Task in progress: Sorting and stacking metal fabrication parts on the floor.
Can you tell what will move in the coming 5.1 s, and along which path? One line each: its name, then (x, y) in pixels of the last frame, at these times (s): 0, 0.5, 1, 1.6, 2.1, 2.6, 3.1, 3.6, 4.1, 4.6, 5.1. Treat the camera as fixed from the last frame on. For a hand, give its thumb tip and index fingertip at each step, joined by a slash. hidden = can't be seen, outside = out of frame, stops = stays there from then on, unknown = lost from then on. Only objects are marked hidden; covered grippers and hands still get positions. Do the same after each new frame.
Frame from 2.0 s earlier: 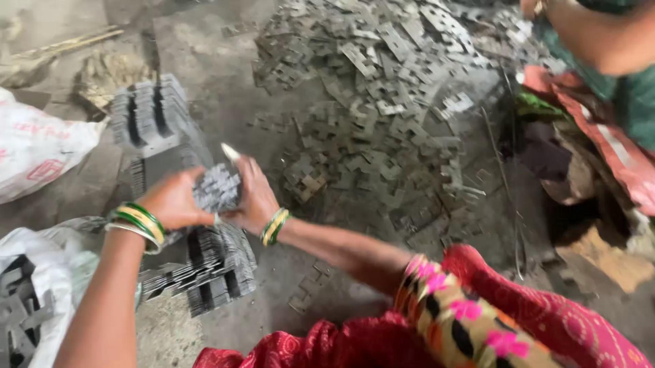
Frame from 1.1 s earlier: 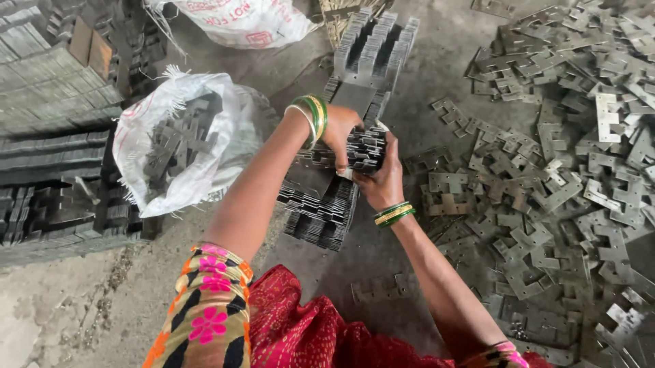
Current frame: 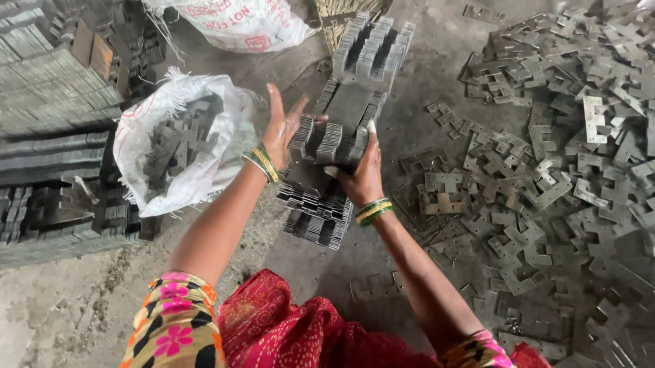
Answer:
bundle of notched metal hinge plates: (330, 142) (338, 146) (347, 99) (353, 93) stops
bundle of notched metal hinge plates: hidden hidden hidden hidden hidden (438, 156) (436, 161) (445, 188) (454, 220) (478, 279) (461, 283)
left hand: (271, 83)/(308, 96) (288, 90)/(330, 107) (339, 189)/(314, 183) (365, 193)/(344, 181) (434, 166)/(427, 161) (430, 168)/(427, 153) (437, 154)/(438, 149) (457, 194)/(458, 194) (458, 233)/(450, 226) (479, 273)/(480, 274) (464, 283)/(482, 286)
right hand: (327, 168)/(376, 123) (335, 165)/(367, 123) (350, 124)/(363, 90) (472, 160)/(487, 132) (444, 215)/(437, 200) (451, 217)/(442, 202) (538, 168)/(533, 163) (546, 218)/(542, 201) (544, 280)/(557, 262) (547, 304)/(543, 288) (530, 308)/(538, 287)

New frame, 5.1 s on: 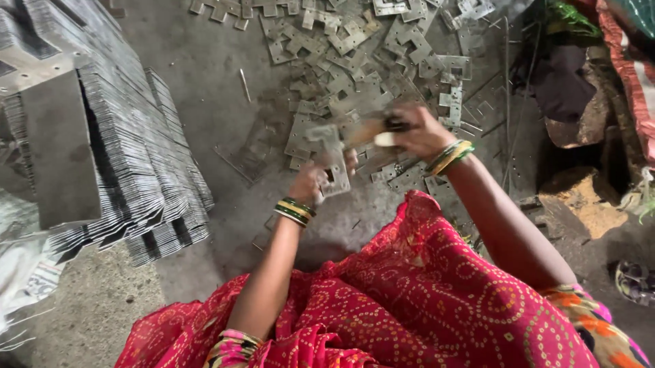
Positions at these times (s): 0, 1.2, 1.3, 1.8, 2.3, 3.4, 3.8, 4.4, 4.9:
bundle of notched metal hinge plates: (330, 160) (316, 172) (316, 170) (317, 173) (320, 177) (304, 177) (302, 173) (311, 174) (308, 177)
left hand: (330, 159)/(346, 148) (322, 163)/(328, 159) (323, 164)/(331, 162) (323, 163)/(328, 158) (305, 156)/(330, 161) (291, 163)/(296, 167) (279, 160)/(305, 156) (280, 157)/(315, 154) (273, 162)/(303, 158)
right hand: (384, 138)/(380, 112) (404, 149)/(401, 142) (391, 153)/(395, 137) (387, 166)/(411, 136) (343, 127)/(366, 98) (347, 126)/(335, 112) (354, 132)/(353, 110) (376, 126)/(374, 111) (346, 119)/(367, 102)

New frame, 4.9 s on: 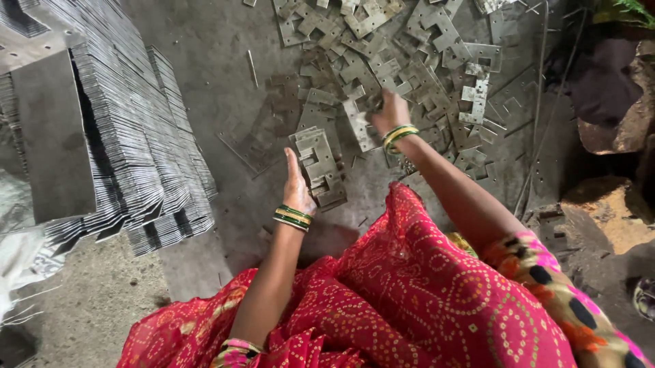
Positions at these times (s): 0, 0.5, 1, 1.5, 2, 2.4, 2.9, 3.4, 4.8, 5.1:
bundle of notched metal hinge plates: (319, 169) (321, 170) (325, 171) (335, 166) (343, 168) (349, 166) (365, 155) (361, 152) (355, 161) (365, 160)
shiny notched metal hinge plate: (475, 101) (475, 101) (475, 101) (475, 101) (475, 101) (468, 84) (403, 116) hidden hidden hidden
left hand: (286, 151)/(316, 150) (283, 154)/(322, 148) (290, 149)/(322, 150) (302, 142)/(343, 150) (316, 138)/(353, 149) (324, 133)/(362, 148) (351, 126)/(380, 147) (341, 123)/(370, 134) (340, 145)/(344, 139) (354, 135)/(376, 140)
right hand: (362, 112)/(385, 96) (383, 118)/(383, 101) (383, 132)/(379, 112) (419, 97)/(445, 68) (420, 94)/(416, 87) (465, 99)/(485, 82) (456, 115)/(454, 102) (472, 105)/(479, 94) (443, 87)/(454, 63) (431, 95)/(429, 93)

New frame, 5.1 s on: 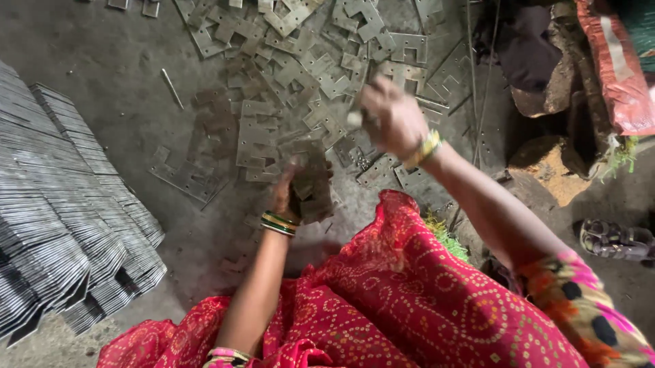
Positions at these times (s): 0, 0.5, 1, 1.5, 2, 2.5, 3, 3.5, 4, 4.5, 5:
bundle of notched metal hinge plates: (311, 184) (315, 181) (326, 180) (316, 181) (323, 180) (324, 182) (321, 185) (304, 189) (263, 185) (245, 194) (209, 203)
notched metal hinge plate: (414, 174) (414, 174) (414, 174) (414, 174) (414, 174) (427, 183) (318, 173) (300, 175) (251, 177) (226, 193) (185, 206)
notched metal hinge plate: hidden hidden hidden hidden hidden hidden hidden hidden hidden (319, 223) (309, 250)
left hand: (294, 162)/(318, 159) (291, 159)/(324, 161) (299, 166)/(321, 165) (310, 179)/(317, 173) (307, 169)/(322, 166) (306, 177)/(312, 166) (305, 178)/(312, 168) (293, 187)/(302, 185) (250, 190)/(255, 181) (233, 194)/(239, 183) (194, 201)/(201, 170)
right hand: (365, 108)/(362, 107) (428, 127)/(406, 123) (407, 135)/(399, 117) (415, 142)/(396, 124) (412, 141)/(410, 120) (451, 172)/(435, 163) (369, 142)/(354, 123) (376, 158)/(358, 130) (381, 162)/(367, 135) (323, 221)/(317, 204) (323, 252)/(315, 243)

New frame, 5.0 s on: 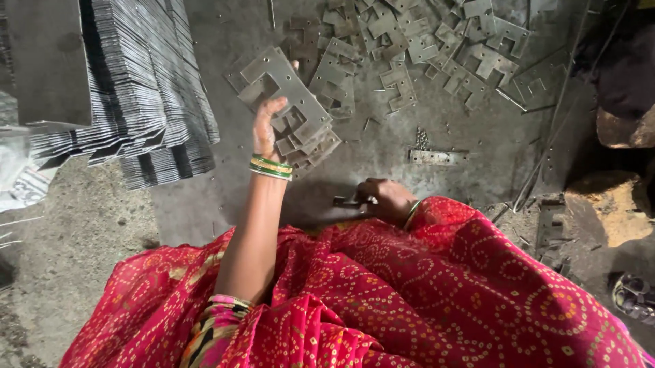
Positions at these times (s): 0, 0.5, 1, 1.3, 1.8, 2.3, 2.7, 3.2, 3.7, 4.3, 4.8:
bundle of notched metal hinge plates: (290, 112) (296, 113) (315, 116) (353, 122) (348, 84) outside (50, 10) outside outside hidden hidden
notched metal hinge plate: (287, 94) (295, 95) (316, 99) hidden hidden hidden hidden hidden hidden hidden hidden
notched metal hinge plate: (350, 202) (372, 158) (456, 140) (419, 120) hidden hidden hidden hidden hidden hidden hidden
left hand: (281, 103)/(293, 79) (287, 104)/(297, 70) (304, 103)/(314, 94) (333, 107)/(358, 115) (360, 95)/(359, 77) (50, 47)/(22, 6) (68, 61)/outside outside outside (296, 138)/(277, 127) (283, 185)/(266, 150)
right hand: (363, 208)/(358, 198) (380, 170)/(380, 152) (463, 138)/(468, 132) (439, 120)/(440, 104) (398, 89)/(403, 59) (133, 65)/outside (87, 48)/outside (18, 37)/outside outside (336, 22)/(332, 6) (331, 65)/(336, 28)

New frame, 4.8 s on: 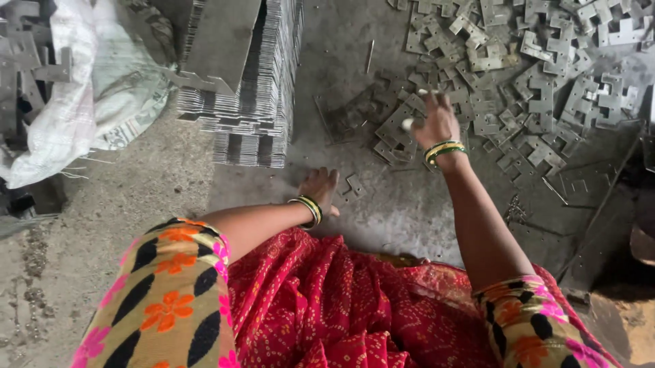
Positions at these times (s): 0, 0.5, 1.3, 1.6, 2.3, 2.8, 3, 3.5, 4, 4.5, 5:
notched metal hinge plate: (346, 189) (345, 203) (354, 198) (329, 91) (294, 172) (305, 176) (304, 177) (317, 134) (365, 64) (385, 65) hidden
dark notched metal hinge plate: hidden hidden hidden hidden hidden hidden (380, 91) (439, 23) (485, 71) (449, 183) (449, 183)
left hand: (335, 213)/(331, 178) (335, 213)/(338, 181) (346, 196)/(343, 185) (324, 125)/(312, 120) (295, 194)/(289, 184) (305, 200)/(300, 191) (302, 199)/(298, 191) (317, 151)/(317, 129) (360, 88)/(358, 70) (381, 108)/(367, 63) (376, 111)/(372, 68)
right hand: (411, 123)/(426, 95) (399, 136)/(414, 102) (403, 140)/(413, 111) (406, 123)/(411, 109) (375, 108)/(355, 87) (370, 113)/(352, 94) (368, 114)/(349, 92) (423, 31)/(443, 8) (498, 60)/(497, 43) (456, 151)/(459, 133) (430, 99)/(443, 92)

